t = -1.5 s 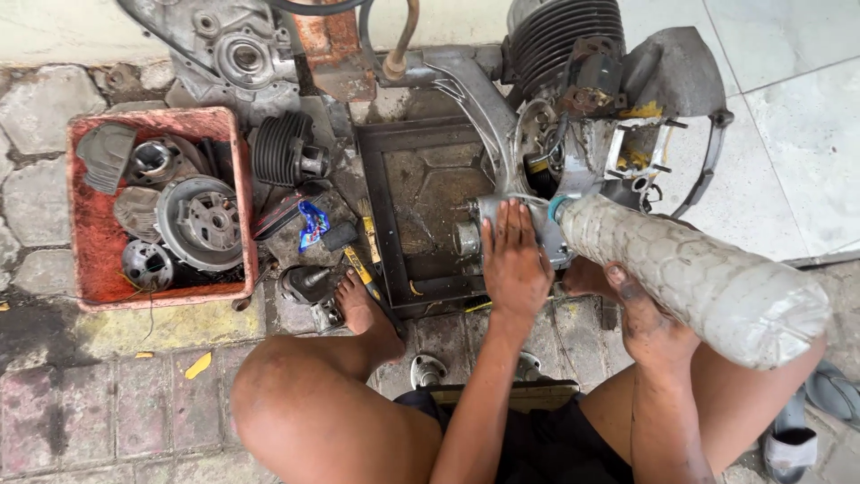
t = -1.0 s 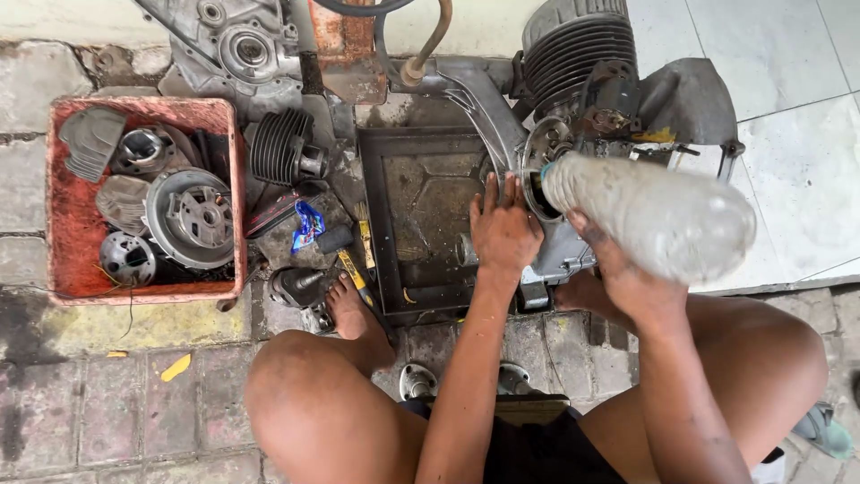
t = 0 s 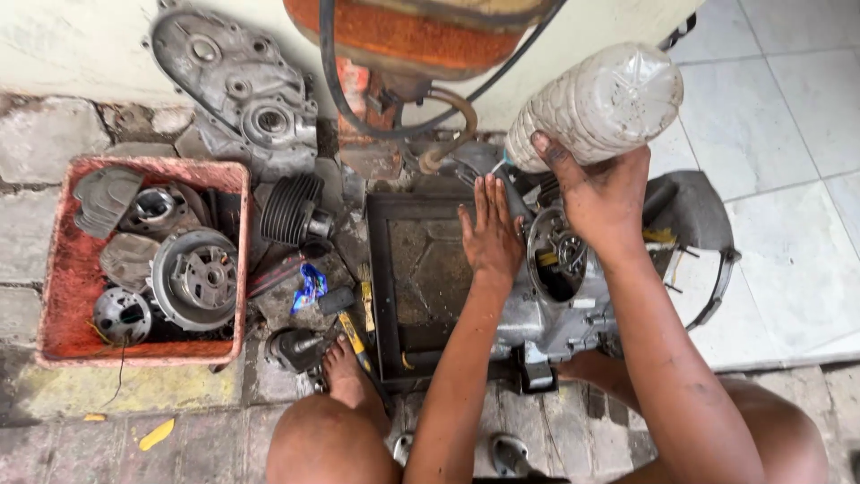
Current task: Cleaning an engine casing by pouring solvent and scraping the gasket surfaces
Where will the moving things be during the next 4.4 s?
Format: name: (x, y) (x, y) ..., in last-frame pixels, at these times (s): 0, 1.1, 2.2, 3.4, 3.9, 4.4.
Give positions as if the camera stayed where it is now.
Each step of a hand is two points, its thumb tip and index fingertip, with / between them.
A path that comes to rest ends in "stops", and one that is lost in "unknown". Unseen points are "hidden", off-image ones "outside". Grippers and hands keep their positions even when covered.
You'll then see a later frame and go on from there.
clear plastic bottle with blue cap: (594, 108) (637, 95) (719, 372) (804, 381) (729, 373) (752, 392)
grey engine casing with finned cylinder: (591, 249) (596, 252) (591, 271) (614, 276) stops
left hand: (521, 219)/(498, 183) (531, 211)/(525, 186) (508, 297)/(523, 291) (516, 310)/(528, 299) (515, 310)/(528, 300) (521, 327)/(534, 309)
right hand: (536, 147)/(569, 105) (568, 136)/(615, 88) (656, 377)/(658, 362) (740, 373)/(794, 367) (679, 376)/(738, 358) (700, 391)/(711, 373)

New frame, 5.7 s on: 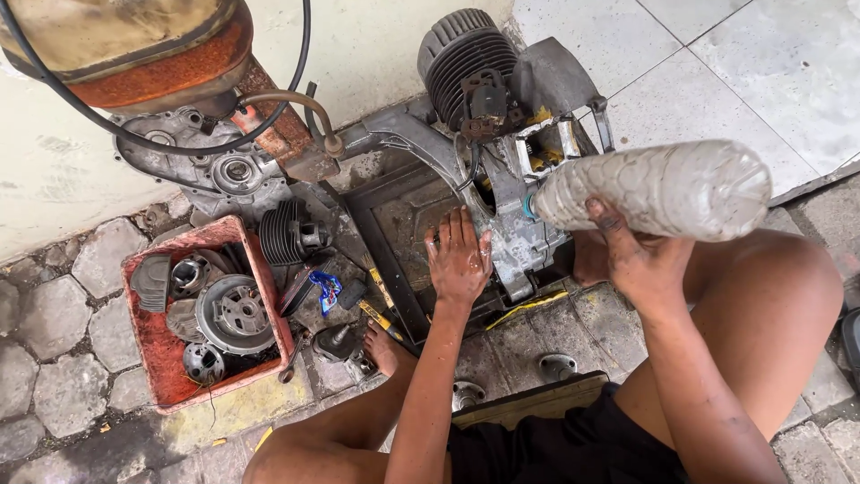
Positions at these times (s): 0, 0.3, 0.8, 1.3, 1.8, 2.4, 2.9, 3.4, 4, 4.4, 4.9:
clear plastic bottle with blue cap: (645, 192) (661, 119) (647, 92) (631, 73) (652, 170) (565, 277) (560, 324) stops
left hand: (488, 232)/(465, 210) (488, 230)/(466, 208) (485, 231)/(462, 206) (485, 232)/(462, 208) (460, 222)/(453, 226) (482, 228)/(468, 221) (453, 229)/(461, 227) (461, 224)/(460, 243) (476, 235)/(459, 234) (497, 248)/(478, 214) (539, 228)/(477, 208)
right hand: (601, 214)/(615, 184) (582, 155)/(623, 106) (559, 140)/(586, 107) (539, 117)/(568, 83) (584, 210)/(614, 169) (563, 303)/(584, 267) (502, 318)/(507, 279) (442, 299)/(458, 235) (510, 342)/(506, 335) (533, 314)/(533, 310) (529, 323)/(527, 317)

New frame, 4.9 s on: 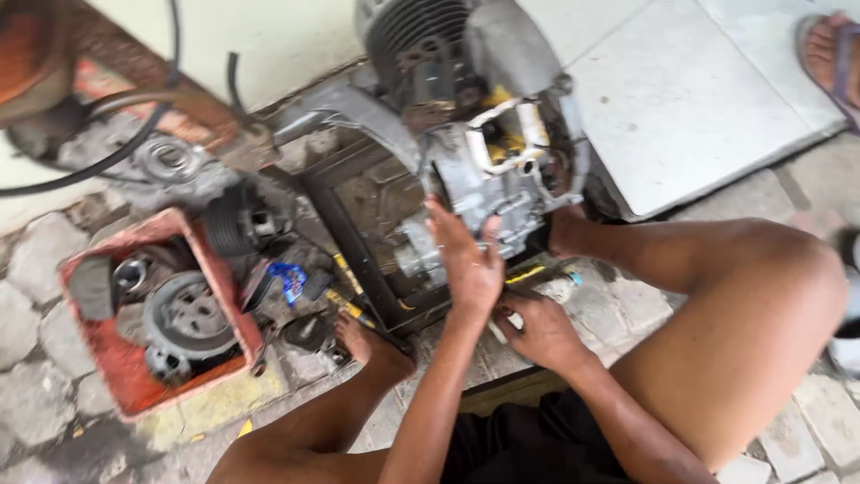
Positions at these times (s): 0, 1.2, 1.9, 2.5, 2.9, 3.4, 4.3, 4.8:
left hand: (501, 223)/(430, 202) (484, 223)/(475, 197) (517, 229)/(438, 179) (501, 243)/(440, 205) (510, 253)/(442, 205) (460, 259)/(437, 203) (450, 277)/(432, 199) (419, 260)/(433, 197)
right hand: (496, 317)/(494, 310) (476, 325)/(473, 316) (472, 333)/(468, 322) (473, 336)/(470, 325) (471, 338)/(469, 327) (469, 340)/(465, 325) (464, 345)/(462, 332) (461, 343)/(457, 327)

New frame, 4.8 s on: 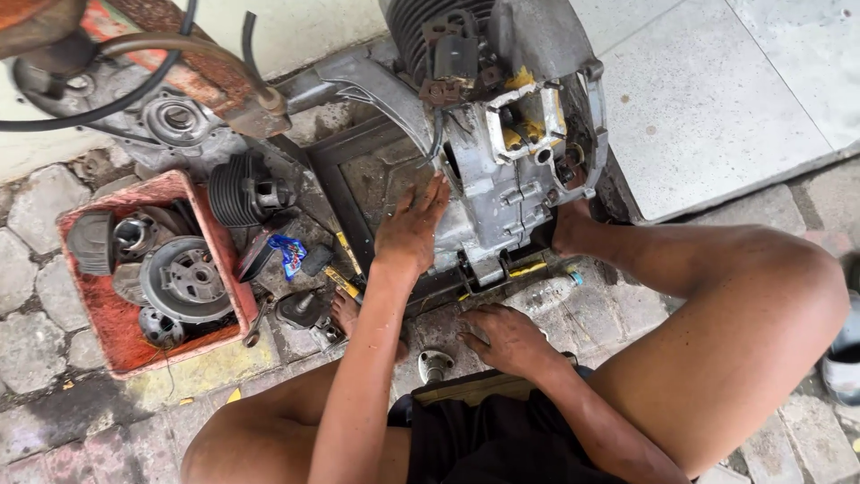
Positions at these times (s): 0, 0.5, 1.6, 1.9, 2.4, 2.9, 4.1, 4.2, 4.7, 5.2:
yellow-handled wire brush: (508, 277) (508, 277) (508, 277) (508, 277) (519, 284) (526, 310) (534, 250) (533, 270) (537, 281) (536, 288)
left hand: (426, 247)/(446, 183) (445, 259)/(445, 188) (462, 256)/(443, 191) (429, 278)/(418, 266) (437, 268)/(428, 258) (461, 258)/(432, 258) (457, 265)/(422, 261) (456, 260)/(427, 262) (456, 256)/(427, 257) (454, 263)/(429, 256)
right hand: (461, 333)/(458, 318) (461, 338)/(456, 323) (485, 308)/(492, 303) (504, 287)/(526, 282) (512, 290)/(517, 289) (539, 314)/(518, 303) (524, 257)/(527, 246) (517, 273)/(522, 249) (524, 278)/(554, 275) (521, 279)/(540, 279)

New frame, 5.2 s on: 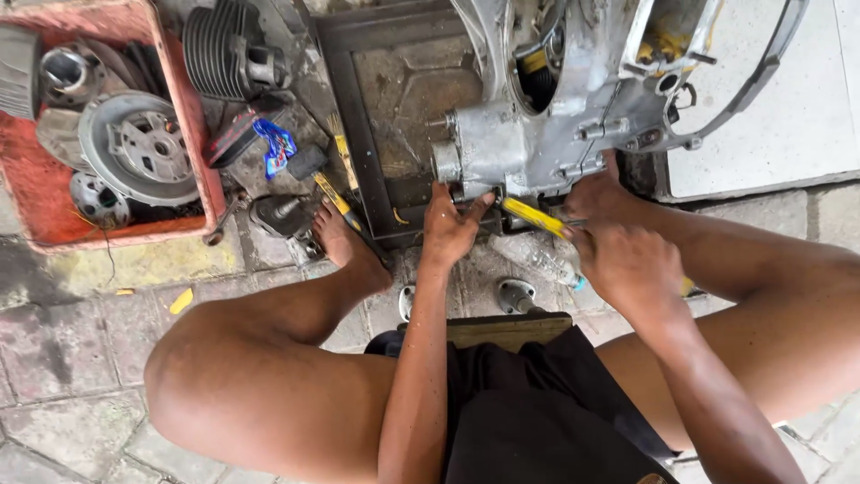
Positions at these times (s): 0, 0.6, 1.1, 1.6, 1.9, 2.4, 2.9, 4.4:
yellow-handled wire brush: (595, 243) (544, 226) (580, 222) (576, 225) (561, 243) (589, 208) (616, 213) (483, 201)
left hand: (487, 198)/(453, 185) (484, 195)/(455, 181) (493, 199)/(448, 183) (481, 209)/(439, 179) (478, 206)/(445, 181) (484, 191)/(465, 174) (493, 197)/(458, 178) (468, 196)/(423, 153)
right hand: (570, 230)/(583, 235) (522, 218)/(539, 238) (553, 218)/(561, 226) (540, 213)/(555, 228) (535, 241)/(556, 263) (549, 202)/(562, 226) (581, 210)/(592, 220) (478, 219)/(459, 177)

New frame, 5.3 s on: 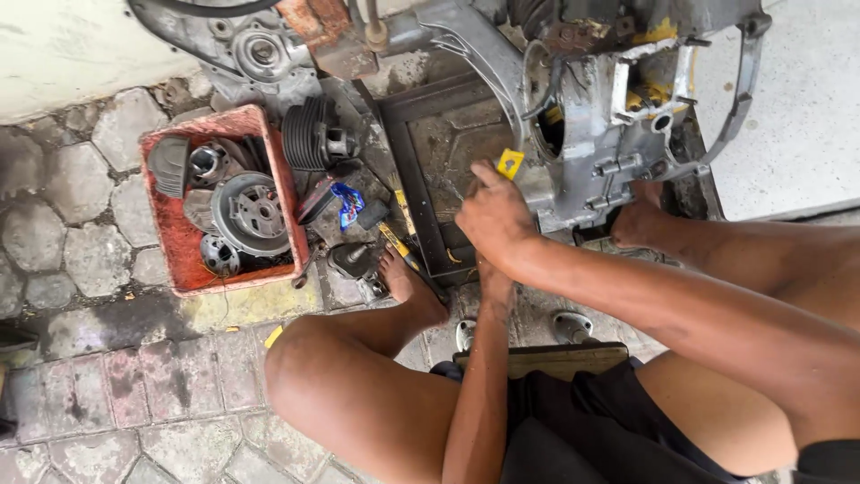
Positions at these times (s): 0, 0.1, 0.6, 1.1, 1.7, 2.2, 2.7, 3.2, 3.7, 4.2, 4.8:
yellow-handled wire brush: (497, 199) (502, 183) (513, 223) (525, 198) (522, 191) (533, 206) (557, 218) (560, 225) (554, 240) (584, 237) (556, 221)
left hand: (532, 242)/(480, 212) (531, 238)/(483, 211) (527, 230)/(500, 218) (520, 234)/(505, 231) (510, 231)/(497, 234) (518, 229)/(495, 225) (507, 231)/(478, 219) (496, 220)/(469, 228) (481, 199)/(463, 208) (480, 198)/(466, 197) (481, 188)/(460, 197)
right hand: (494, 213)/(506, 221) (506, 202)/(519, 210) (506, 232)/(506, 226) (512, 210)/(512, 209) (507, 192)/(508, 188) (522, 213)/(523, 213) (545, 224)/(541, 217) (568, 251)/(549, 220) (570, 280)/(568, 223) (602, 276)/(592, 265) (561, 266)/(547, 226)

